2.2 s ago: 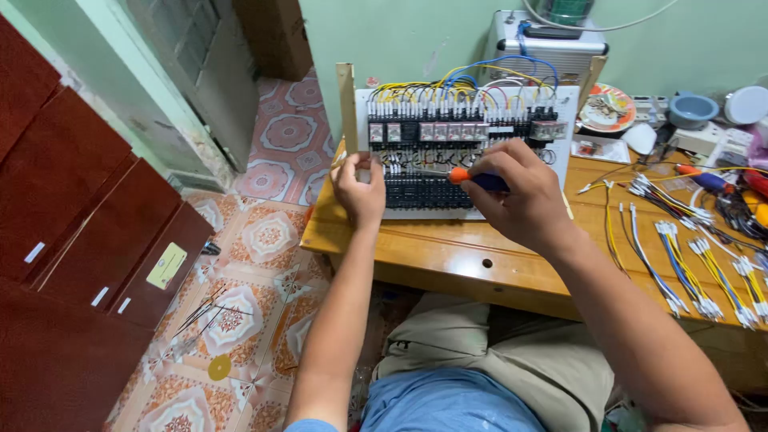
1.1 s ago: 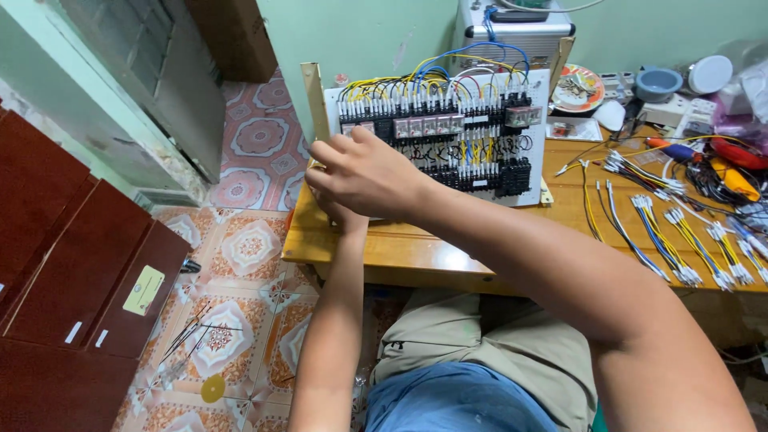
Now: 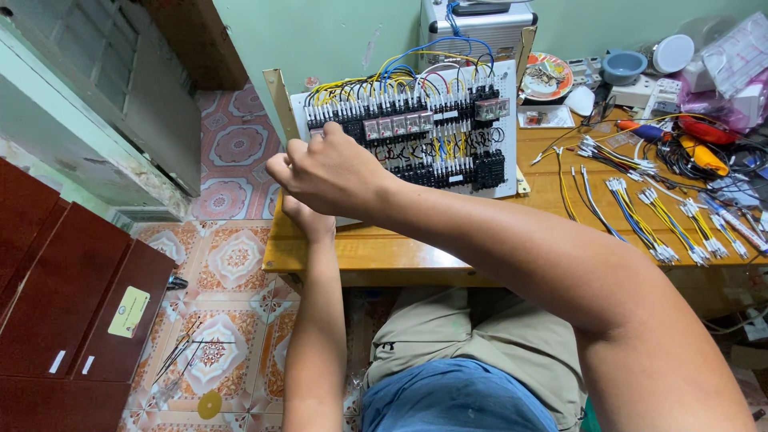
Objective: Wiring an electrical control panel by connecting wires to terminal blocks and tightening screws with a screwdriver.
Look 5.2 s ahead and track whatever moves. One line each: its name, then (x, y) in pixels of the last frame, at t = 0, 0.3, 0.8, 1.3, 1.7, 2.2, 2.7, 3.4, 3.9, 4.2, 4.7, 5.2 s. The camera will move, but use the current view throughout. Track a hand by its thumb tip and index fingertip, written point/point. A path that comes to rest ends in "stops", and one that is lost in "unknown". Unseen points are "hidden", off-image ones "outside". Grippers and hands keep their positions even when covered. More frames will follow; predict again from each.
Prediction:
left hand: (329, 229)/(327, 231) (325, 233)/(323, 235) (325, 232)/(322, 232) (320, 234)/(316, 233) (329, 190)/(325, 186) (327, 173)/(320, 167) (313, 182)/(306, 175) (315, 180)/(308, 177) (323, 181)/(310, 176) (312, 185)/(317, 179) stops
right hand: (303, 171)/(292, 164) (301, 166)/(287, 159) (293, 165)/(277, 157) (300, 171)/(273, 155) (298, 167)/(276, 156) (294, 167)/(282, 164) (303, 193)/(301, 175) (315, 211)/(306, 194) (311, 229)/(308, 222) (305, 232)/(297, 224) (296, 229)/(291, 228) (310, 225)/(310, 228)

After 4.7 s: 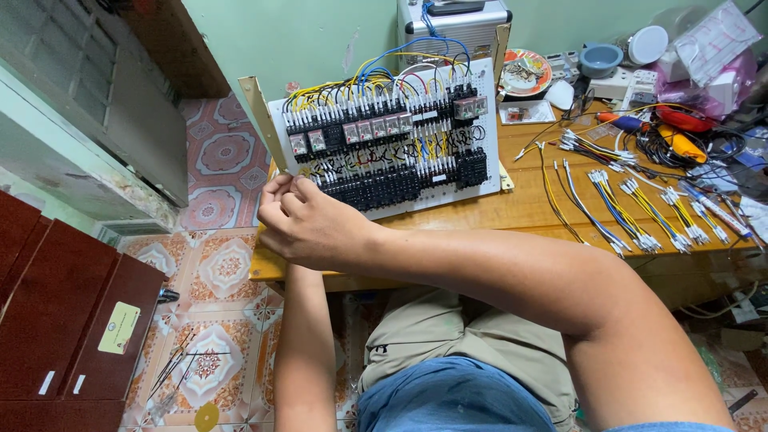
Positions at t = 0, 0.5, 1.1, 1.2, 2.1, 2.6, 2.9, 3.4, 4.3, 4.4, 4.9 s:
screwdriver with orange and blue handle: hidden hidden hidden hidden hidden hidden hidden (295, 201) (485, 209) (482, 212) (497, 206)
short yellow wire with white ends: (287, 172) (284, 171) (281, 172) (280, 170) (283, 171) (282, 171) (282, 170) (282, 178) (460, 209) (458, 210) (465, 218)
left hand: (297, 186)/(300, 182) (297, 184)/(298, 180) (295, 179)/(293, 176) (292, 180)/(289, 178) (293, 180)/(285, 180) (294, 185)/(284, 186) (293, 184)/(281, 185) (298, 175)/(285, 177) (460, 214)/(454, 205) (455, 215)/(451, 205) (456, 219)/(459, 209)
right hand: (277, 224)/(273, 223) (292, 220)/(293, 223) (287, 218)/(273, 210) (280, 221)/(263, 215) (281, 217)/(266, 211) (286, 218)/(272, 211) (283, 218)/(270, 209) (312, 208)/(304, 189) (462, 216)/(463, 202) (461, 217)/(463, 215) (470, 214)/(471, 216)

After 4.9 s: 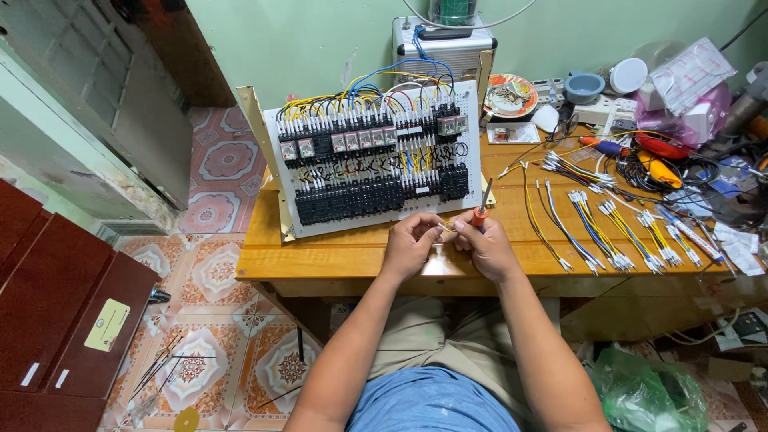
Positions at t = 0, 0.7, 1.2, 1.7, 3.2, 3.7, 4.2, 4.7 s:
screwdriver with orange and blue handle: (479, 216) (458, 226) (456, 225) (453, 225) (451, 223) (448, 225) (450, 223) (446, 217)
short yellow wire with white ends: (448, 227) (433, 227) (430, 234) (428, 234) (431, 218) (431, 220) stops
left hand: (440, 227)/(442, 218) (423, 218)/(417, 210) (421, 218)/(414, 210) (419, 217)/(410, 206) (432, 220)/(425, 214) (432, 222)/(424, 215) (427, 217)/(418, 212) (425, 217)/(414, 213)
right hand: (453, 223)/(453, 225) (438, 242)/(446, 245) (434, 243)/(442, 243) (434, 241)/(441, 243) (439, 232)/(446, 235) (437, 233)/(445, 239) (439, 232)/(445, 239) (438, 231)/(442, 229)

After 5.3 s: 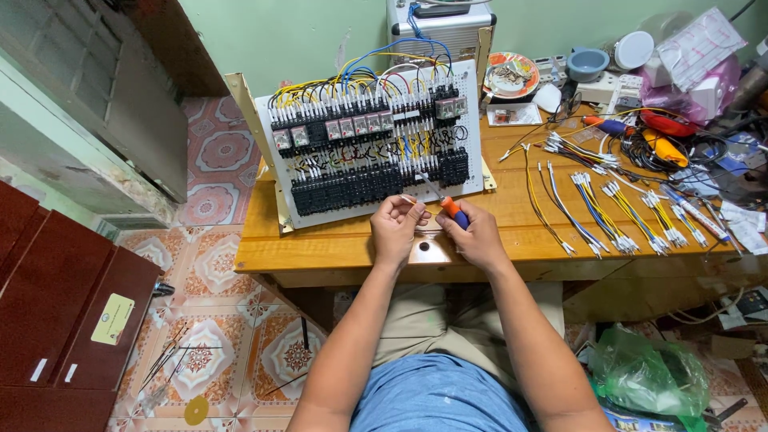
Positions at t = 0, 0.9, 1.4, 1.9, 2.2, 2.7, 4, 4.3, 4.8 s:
screwdriver with orange and blue handle: (449, 205) (449, 217) (448, 216) (449, 213) (450, 213) (534, 165) (600, 134) (642, 144) (691, 205)
short yellow wire with white ends: (425, 208) (429, 207) (428, 207) (429, 208) (429, 207) (522, 156) hidden hidden hidden
left hand: (422, 202)/(414, 199) (429, 208)/(424, 209) (429, 207)/(424, 209) (434, 211)/(426, 208) (432, 209)/(424, 207) (435, 208)/(431, 212) stops
right hand: (438, 218)/(442, 217) (441, 226)/(442, 220) (441, 224)/(442, 219) (442, 223)/(442, 219) (442, 224)/(442, 218) (511, 173)/(519, 174) (583, 147)/(598, 147) (626, 158)/(636, 157) (676, 222)/(691, 220)

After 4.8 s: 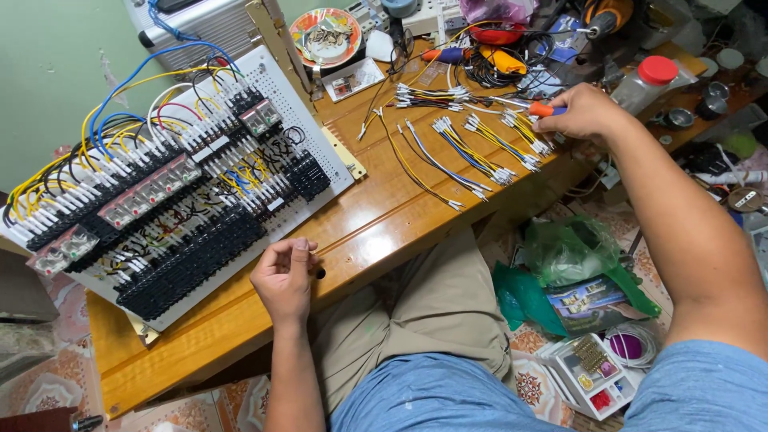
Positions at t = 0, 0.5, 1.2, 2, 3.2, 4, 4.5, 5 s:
screwdriver with orange and blue handle: (540, 109) (540, 112) (519, 167) (529, 195) (475, 198) (301, 139) (280, 142) (280, 144)
left hand: (304, 238)/(307, 243) (304, 237)/(308, 242) outside/(321, 419) outside/(343, 425) outside/(238, 403) (299, 152)/(299, 137) (299, 146)/(298, 139) (302, 142)/(303, 134)
right hand: (534, 132)/(545, 123) (533, 136)/(542, 127) (501, 181)/(501, 176) (526, 210)/(526, 190) (489, 212)/(472, 190) (317, 140)/(309, 134) (297, 140)/(284, 144) (286, 144)/(269, 136)

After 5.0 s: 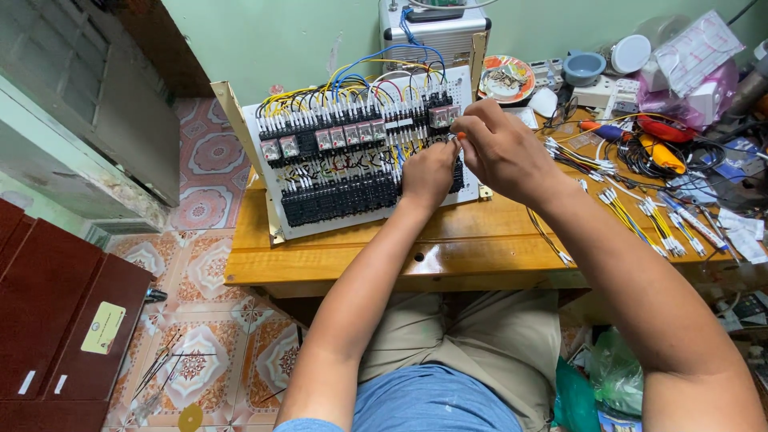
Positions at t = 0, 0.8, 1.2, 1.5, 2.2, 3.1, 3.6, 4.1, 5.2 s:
screwdriver with orange and blue handle: (461, 137) (464, 134) (466, 133) (464, 135) (458, 137) (461, 136) (460, 132) (479, 155) (473, 165)
left hand: (454, 149)/(457, 143) (456, 153)/(455, 154) (455, 152)/(446, 154) (455, 156)/(442, 155) (439, 153)/(445, 133) (437, 147)/(443, 140) (438, 139)/(439, 140) (438, 138)/(439, 142) (448, 138)/(454, 139)
right hand: (465, 139)/(457, 127) (465, 142)/(465, 137) (472, 139)/(472, 119) (471, 145)/(471, 116) (460, 147)/(461, 118) (462, 140)/(463, 112) (470, 137)/(466, 120) (485, 155)/(490, 146) (474, 169)/(478, 156)

